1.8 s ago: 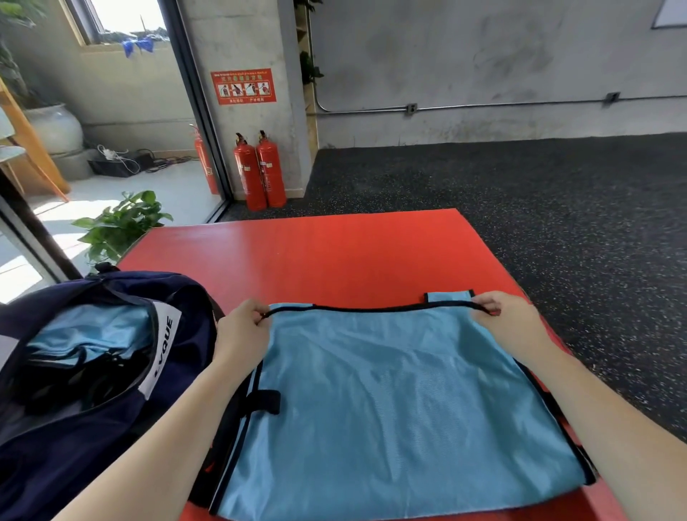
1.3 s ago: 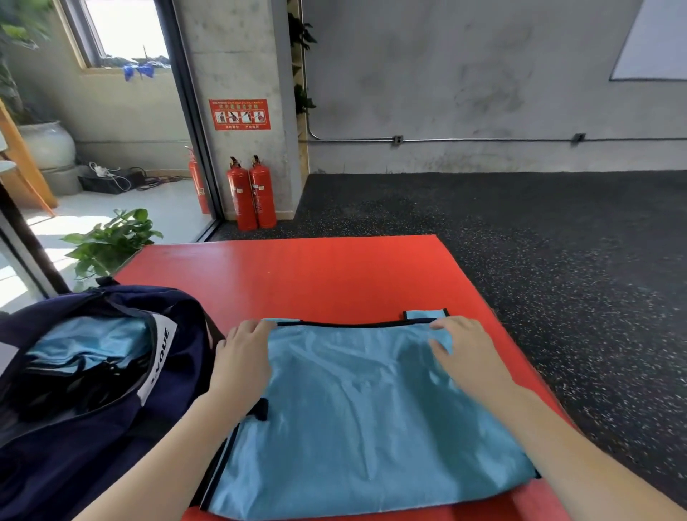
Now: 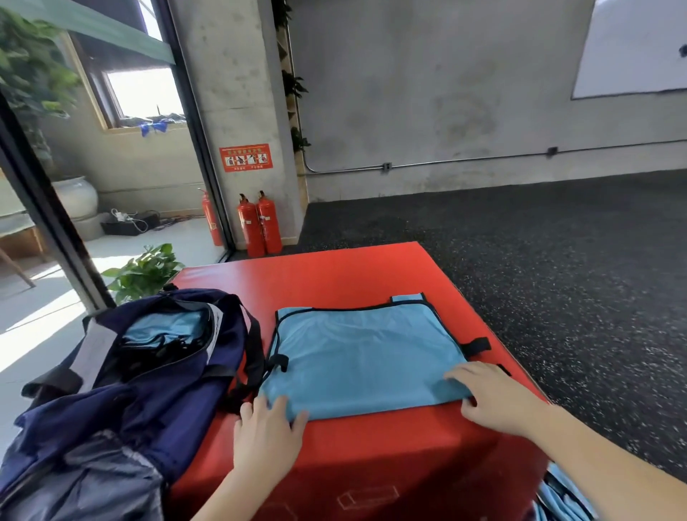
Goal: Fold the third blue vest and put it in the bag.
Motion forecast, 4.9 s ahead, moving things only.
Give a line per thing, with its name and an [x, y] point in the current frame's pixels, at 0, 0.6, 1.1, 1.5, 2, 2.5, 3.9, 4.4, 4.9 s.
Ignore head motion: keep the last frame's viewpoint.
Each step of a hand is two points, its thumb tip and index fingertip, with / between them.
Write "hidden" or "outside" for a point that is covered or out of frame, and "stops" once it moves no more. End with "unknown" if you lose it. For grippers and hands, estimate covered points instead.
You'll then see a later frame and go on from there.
light blue vest with black trim: [363, 357] [390, 323] [380, 320] [348, 341] [349, 345] [359, 341] [364, 351] stops
left hand: [305, 418]/[286, 423] [332, 336]/[316, 323] [343, 347]/[341, 329] [302, 390]/[308, 373] [320, 395]/[316, 377] [317, 381]/[316, 364] [320, 404]/[319, 395] [312, 414]/[324, 412] [304, 439]/[308, 430]
right hand: [464, 400]/[442, 378] [462, 376]/[463, 374] [393, 384]/[401, 384] [314, 401]/[320, 396] [413, 377]/[431, 363] [431, 336]/[433, 340] [449, 368]/[456, 360] [455, 400]/[444, 392] [451, 404]/[449, 402]

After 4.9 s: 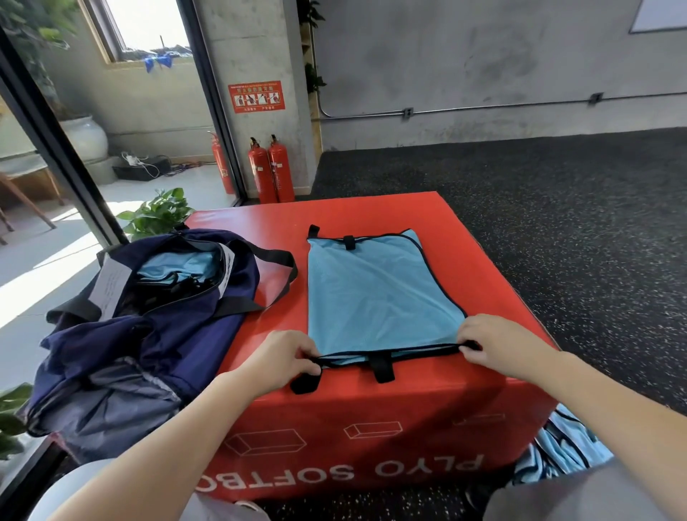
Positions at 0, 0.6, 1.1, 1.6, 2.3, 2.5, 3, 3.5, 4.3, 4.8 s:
light blue vest with black trim: [376, 299] [378, 304] [379, 302] [392, 343] [371, 330] [372, 327] [370, 325] [371, 324] [365, 321] [366, 315]
left hand: [315, 373]/[318, 366] [315, 364]/[314, 362] [314, 348]/[315, 342] [313, 315]/[308, 324] [300, 303]/[295, 309] [299, 300]/[295, 302] [296, 288]/[292, 291] [295, 290]/[289, 293] [317, 279]/[312, 282] [329, 293]/[321, 287]
right hand: [462, 350]/[459, 348] [472, 362]/[469, 358] [473, 357]/[476, 355] [474, 318]/[479, 317] [409, 291]/[416, 289] [412, 290]/[414, 285] [409, 276]/[410, 276] [409, 278]/[417, 279] [373, 297]/[374, 289] [378, 292]/[382, 274]

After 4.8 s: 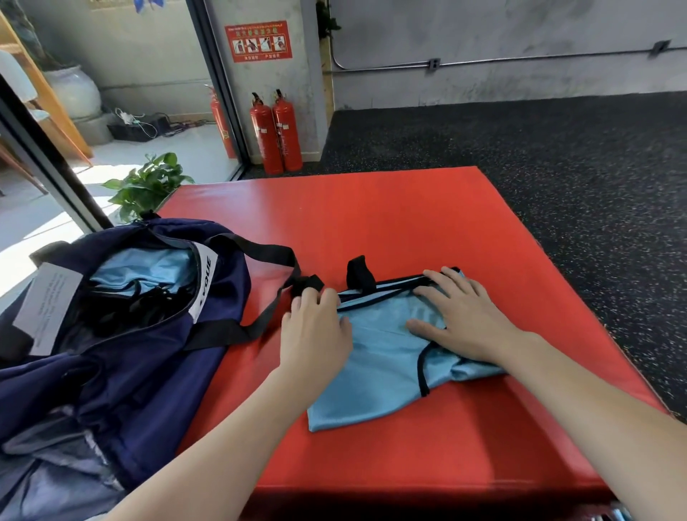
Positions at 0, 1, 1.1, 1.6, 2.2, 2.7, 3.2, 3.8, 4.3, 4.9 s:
light blue vest with black trim: [392, 349] [413, 333] [411, 334] [404, 337] [408, 342] [432, 386] [421, 358] [415, 356] [416, 362] [420, 355]
left hand: [342, 317]/[332, 307] [441, 319]/[436, 294] [430, 328]/[428, 300] [355, 414]/[362, 393] [360, 399]/[352, 398] [368, 361]/[360, 376] [366, 357]/[350, 325] [344, 341]/[354, 315] [372, 326]/[386, 323] [367, 329]/[382, 322]
right hand: [411, 320]/[413, 288] [466, 386]/[460, 368] [469, 387]/[464, 367] [469, 436]/[444, 412] [470, 413]/[475, 411] [491, 359]/[493, 365] [451, 306]/[448, 309] [442, 307]/[438, 302] [432, 338]/[428, 323] [448, 297]/[437, 293]

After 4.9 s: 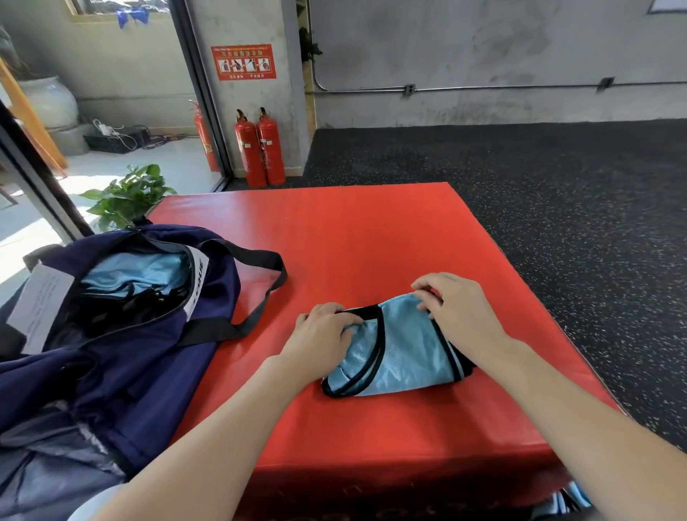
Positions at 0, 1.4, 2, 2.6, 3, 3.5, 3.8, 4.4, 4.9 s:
light blue vest with black trim: [396, 346] [393, 327] [397, 338] [398, 339] [398, 336] [401, 352] [407, 368] [397, 361] [385, 349]
left hand: [349, 324]/[362, 319] [374, 368]/[371, 356] [359, 371]/[362, 367] [373, 389]/[361, 374] [368, 374]/[363, 372] [376, 354]/[373, 359] [373, 342]/[370, 346] [360, 331]/[360, 328] [367, 339]/[351, 362]
right hand: [420, 292]/[410, 290] [411, 375]/[429, 355] [438, 388]/[448, 386] [428, 386]/[427, 389] [432, 381]/[437, 389] [447, 386]/[450, 378] [436, 356]/[438, 358] [415, 329]/[422, 334] [415, 325]/[430, 323]

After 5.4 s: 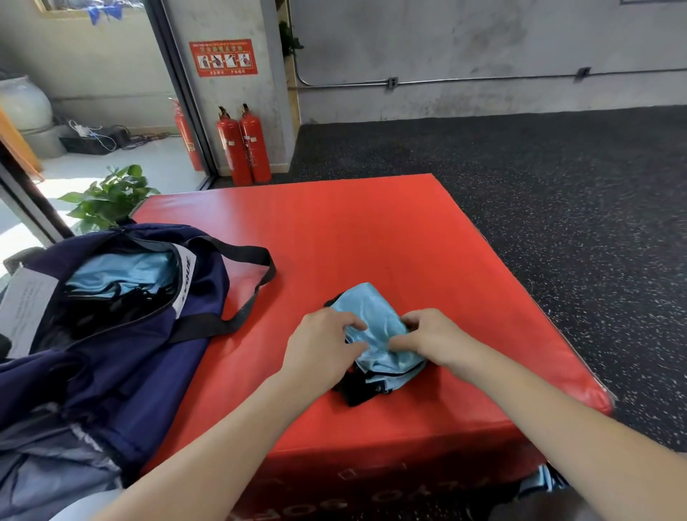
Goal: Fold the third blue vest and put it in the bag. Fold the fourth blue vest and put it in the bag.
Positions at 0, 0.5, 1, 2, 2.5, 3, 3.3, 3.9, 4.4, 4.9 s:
light blue vest with black trim: [374, 338] [359, 340] [282, 313] [117, 275] [126, 302] [118, 301] [99, 307] stops
left hand: [364, 340]/[366, 325] [332, 339]/[339, 331] [234, 316]/[242, 295] [41, 298]/[34, 274] [50, 344]/[73, 315] [62, 311]/[69, 306] [181, 286]/[185, 284] [499, 316]/[499, 306] outside [642, 488]/[630, 466]
right hand: [386, 349]/[392, 344] [382, 347]/[369, 333] [298, 337]/[310, 332] [101, 282]/[115, 269] [119, 327]/[126, 316] [137, 313]/[133, 310] [236, 303]/[231, 298] [537, 339]/[532, 335] outside [654, 500]/[647, 501]

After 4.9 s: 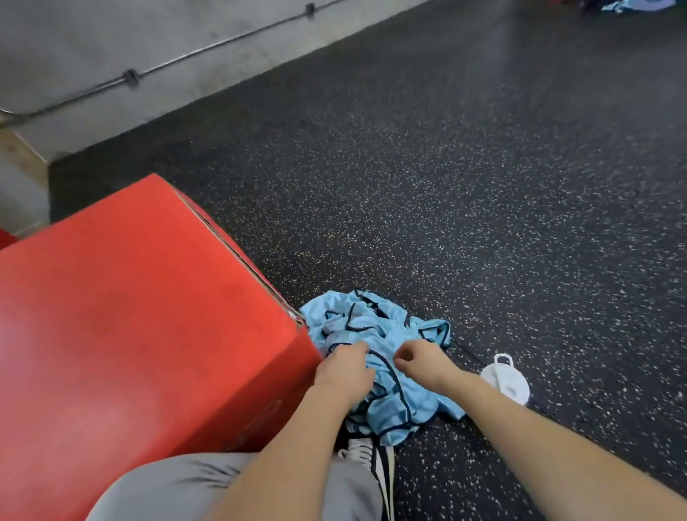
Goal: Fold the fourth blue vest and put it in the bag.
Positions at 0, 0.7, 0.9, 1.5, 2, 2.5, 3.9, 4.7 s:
light blue vest with black trim: [384, 381] [377, 366] [379, 369] [382, 382] [339, 393] outside outside [19, 403]
left hand: [371, 365]/[369, 350] [368, 359]/[366, 346] [366, 364]/[366, 347] [366, 348]/[364, 317] [281, 253]/[288, 254] outside outside outside
right hand: [396, 361]/[396, 363] [390, 368]/[394, 364] [393, 366]/[396, 369] [386, 339]/[384, 338] [321, 235]/[313, 236] outside outside/[26, 429] [35, 251]/[15, 242]

